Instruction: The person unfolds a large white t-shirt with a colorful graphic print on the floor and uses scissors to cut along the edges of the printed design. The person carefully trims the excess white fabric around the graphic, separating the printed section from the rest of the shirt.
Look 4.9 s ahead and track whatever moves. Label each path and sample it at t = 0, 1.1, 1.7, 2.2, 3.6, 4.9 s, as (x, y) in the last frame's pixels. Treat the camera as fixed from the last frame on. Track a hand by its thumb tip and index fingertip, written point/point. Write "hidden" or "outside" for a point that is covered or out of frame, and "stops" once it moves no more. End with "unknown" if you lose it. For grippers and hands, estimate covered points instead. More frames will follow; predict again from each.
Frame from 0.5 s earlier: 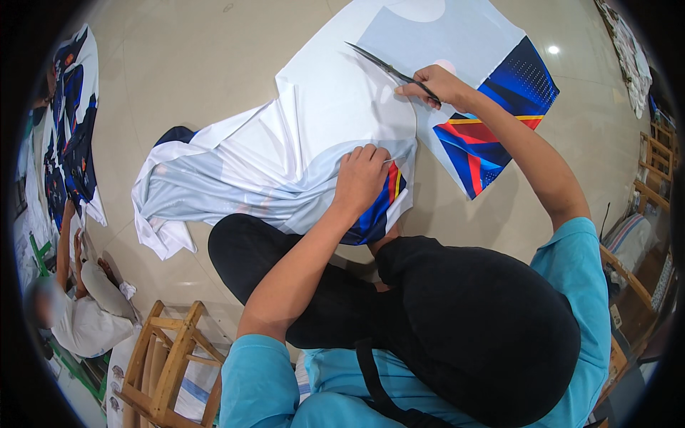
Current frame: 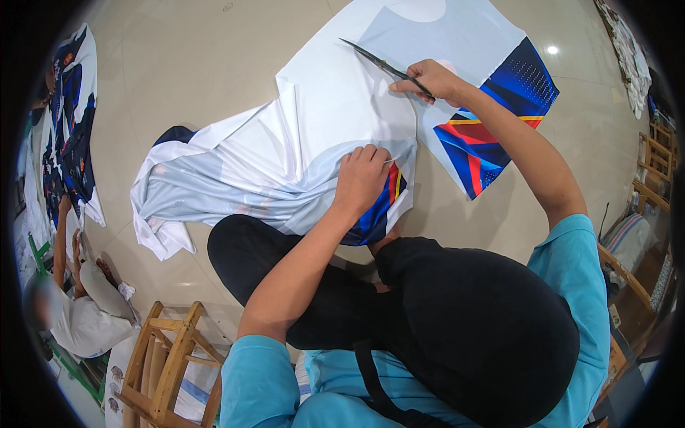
black scissors: (392, 71) (342, 49) (394, 156) (455, 123) (477, 149) (471, 169)
printed jersey panel with tournament lettering: (471, 86) (471, 86) (471, 86) (471, 86) (373, 111) (328, 132)
large white fabric with blue print: (273, 171) (273, 171) (197, 174) (182, 189) (166, 192) (166, 192)
right hand: (393, 89)/(417, 92) (342, 67)/(366, 70) (398, 185)/(414, 179) (455, 147)/(471, 141) (469, 168)/(480, 174) (465, 203)/(479, 197)

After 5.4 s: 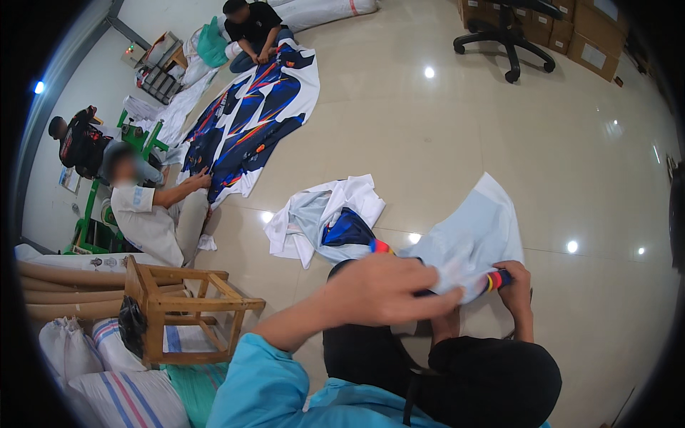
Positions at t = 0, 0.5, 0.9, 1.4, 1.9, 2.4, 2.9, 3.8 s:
printed jersey panel with tournament lettering: (466, 244) (432, 252) (439, 232) (447, 239) (446, 246) (450, 244) (457, 248) (446, 247)
left hand: (423, 298)/(454, 290) (313, 168)/(317, 160) (366, 139)/(366, 138) (374, 222)/(377, 218) (396, 244)/(390, 230) (349, 235)/(350, 227) (383, 240)/(381, 226) (372, 241)/(374, 240)
right hand: (499, 278)/(498, 266) (592, 262)/(592, 253) (564, 192)/(561, 185) (547, 235)/(544, 222) (534, 234)/(545, 238) (559, 247)/(564, 243) (532, 211)/(529, 201) (544, 216)/(546, 211)

